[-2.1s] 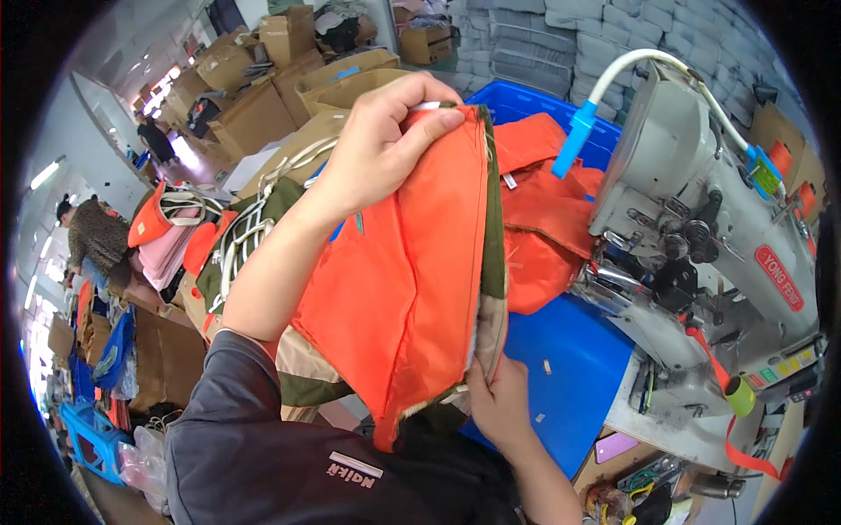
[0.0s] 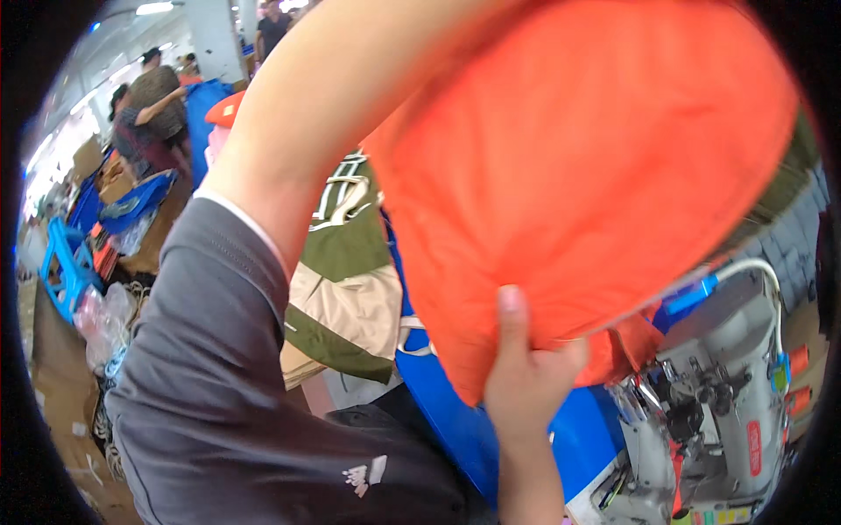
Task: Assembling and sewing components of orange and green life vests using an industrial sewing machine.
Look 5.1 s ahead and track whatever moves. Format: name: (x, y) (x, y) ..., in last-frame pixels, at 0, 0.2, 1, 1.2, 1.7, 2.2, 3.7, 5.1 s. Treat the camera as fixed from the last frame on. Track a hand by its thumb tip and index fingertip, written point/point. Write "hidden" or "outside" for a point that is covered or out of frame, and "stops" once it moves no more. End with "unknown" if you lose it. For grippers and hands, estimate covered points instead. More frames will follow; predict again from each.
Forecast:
orange and green vest: (578, 184) (577, 208) (532, 357) (542, 333) (547, 328) (540, 323) (527, 340) (524, 353)
right hand: (503, 301)/(519, 282) (517, 365)/(539, 344) (648, 390)/(641, 391) (647, 388)/(642, 390) (630, 402)/(630, 394) (613, 403)/(623, 402) (602, 408)/(598, 412) (616, 396)/(609, 399)

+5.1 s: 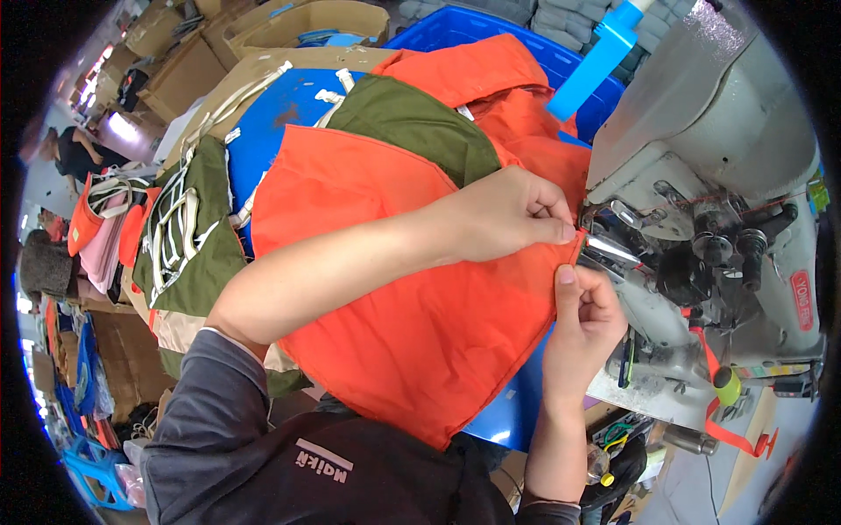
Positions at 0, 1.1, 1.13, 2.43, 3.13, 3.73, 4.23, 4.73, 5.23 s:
orange and green vest: (407, 276) (406, 263) (406, 263) (414, 266) (415, 254) (414, 265) (418, 255) (425, 243) (424, 237)
left hand: (567, 239)/(561, 243) (577, 243)/(563, 242) (579, 243)/(566, 242) (570, 213)/(567, 222) (521, 349)/(548, 286) (504, 325)/(528, 275) (519, 330)/(548, 274) (544, 290)/(562, 250) (548, 289)/(563, 264)
right hand: (563, 270)/(557, 276) (573, 262)/(567, 263) (577, 262)/(570, 263) (786, 373)/(796, 379) (545, 294)/(548, 274) (535, 301)/(538, 291) (550, 292)/(548, 284) (549, 281)/(549, 267) (556, 273)/(554, 263)

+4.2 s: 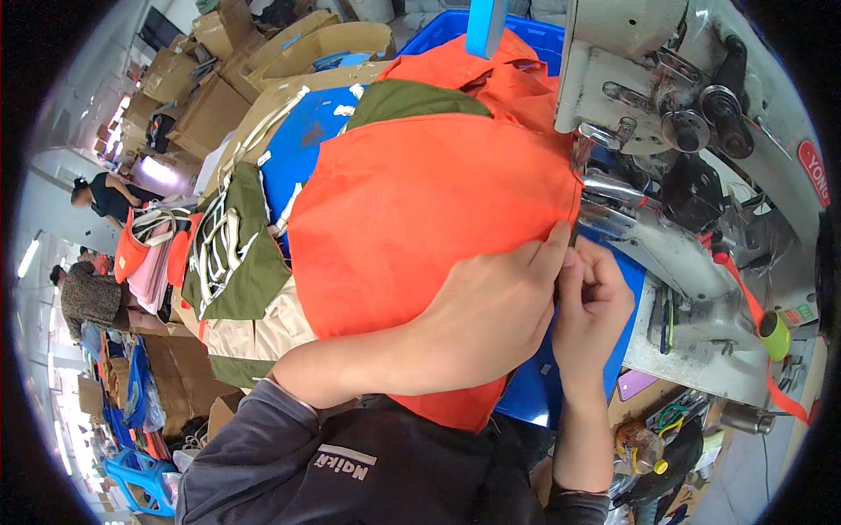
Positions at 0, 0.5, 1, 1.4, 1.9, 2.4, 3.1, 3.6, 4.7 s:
orange and green vest: (427, 230) (430, 215) (430, 212) (425, 206) (431, 200) (435, 210) (428, 202) (431, 193) (441, 192)
left hand: (536, 292)/(556, 230) (550, 244)/(567, 204) (557, 244)/(570, 217) (558, 240)/(565, 219) (529, 246)/(544, 222) (554, 267)/(569, 219) (575, 260)/(579, 215) (576, 238)/(579, 203) (554, 286)/(561, 221)
right hand: (564, 251)/(562, 243) (560, 238)/(560, 226) (568, 231)/(566, 222) (567, 228)/(567, 213) (557, 248)/(560, 233) (566, 242)/(565, 221) (581, 246)/(585, 226) (581, 231)/(573, 217) (540, 297)/(559, 257)

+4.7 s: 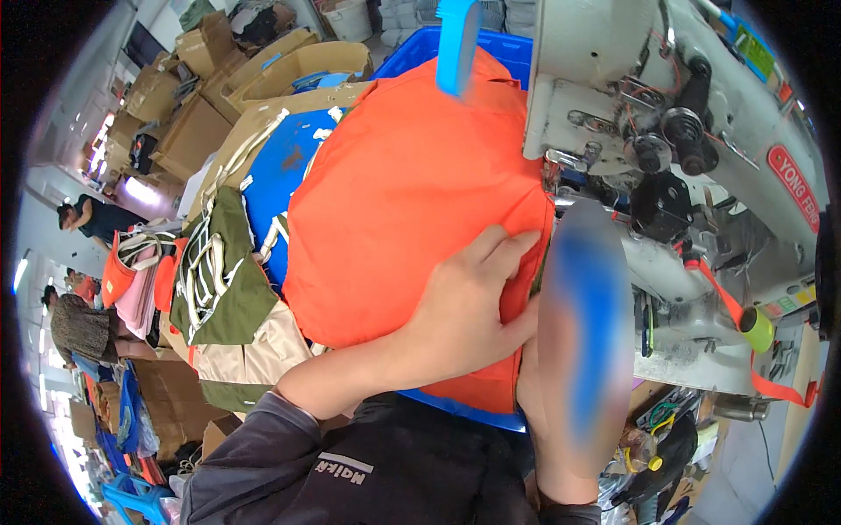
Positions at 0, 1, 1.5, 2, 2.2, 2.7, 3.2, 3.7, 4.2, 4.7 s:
left hand: (532, 301)/(536, 239) (557, 271)/(559, 224) (448, 282)/(440, 210) (497, 398)/(526, 346) (493, 388)/(518, 339) (504, 368)/(512, 351) (481, 382)/(491, 355) (483, 361)/(479, 350) (497, 375)/(500, 342) (513, 355)/(528, 317)
right hand: (520, 312)/(536, 273) (551, 277)/(555, 242) (521, 344)/(532, 312) (516, 373)/(527, 343) (512, 368)/(524, 339) (524, 352)/(531, 336) (506, 356)/(513, 340) (520, 314)/(529, 291) (525, 327)/(532, 295) (552, 297)/(549, 265)

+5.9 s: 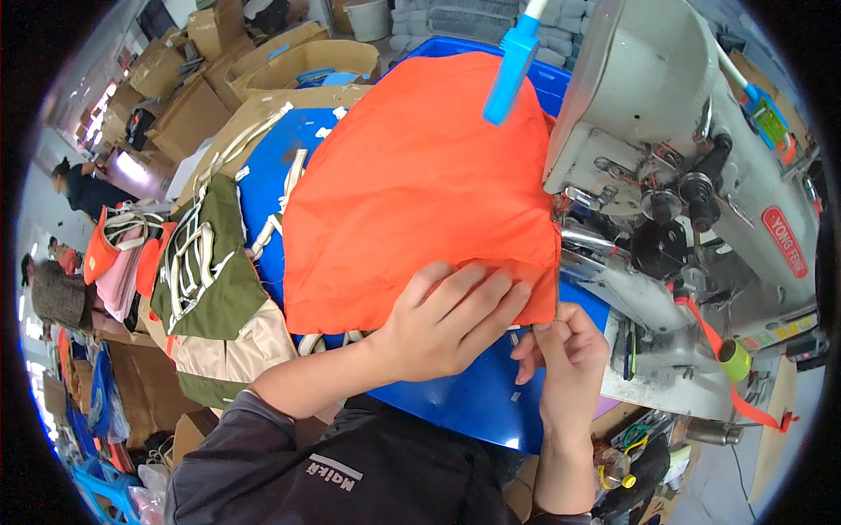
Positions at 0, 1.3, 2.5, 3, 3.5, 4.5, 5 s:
orange and green vest: (423, 203) (428, 199) (424, 197) (417, 176) stops
left hand: (488, 320)/(513, 288) (494, 331)/(524, 308) (505, 326)/(525, 302) (518, 289)/(537, 269) (523, 275)/(539, 256) (532, 238)/(543, 219) (531, 234)/(543, 218)
right hand: (535, 318)/(532, 308) (551, 314)/(546, 323) (549, 308)/(531, 345) (566, 272)/(548, 307) (566, 252)/(550, 284) unknown

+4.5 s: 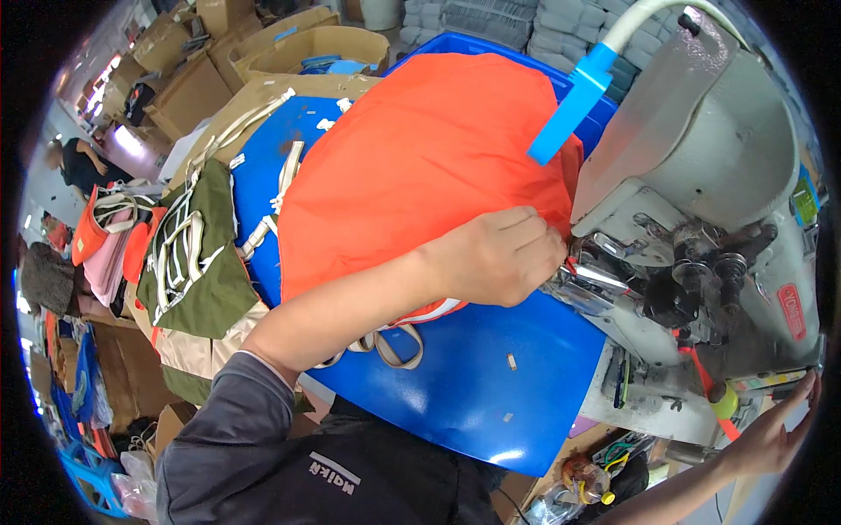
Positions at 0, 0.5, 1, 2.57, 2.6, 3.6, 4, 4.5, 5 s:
orange and green vest: (423, 181) (424, 182) (413, 183) (390, 210) (386, 230) (406, 335) (424, 305) (385, 347) (359, 350)
thread snips: (620, 381) (620, 381) (620, 381) (620, 381) (620, 381) (620, 381) (626, 362) (519, 282) (463, 219)
left hand: (541, 264)/(555, 246) (541, 259)/(555, 244) (547, 256)/(551, 242) (147, 332)/(161, 269) (158, 384)/(180, 330) (454, 281)/(444, 274) (486, 135)/(480, 152) (437, 213)/(426, 187) (430, 221)/(411, 208)

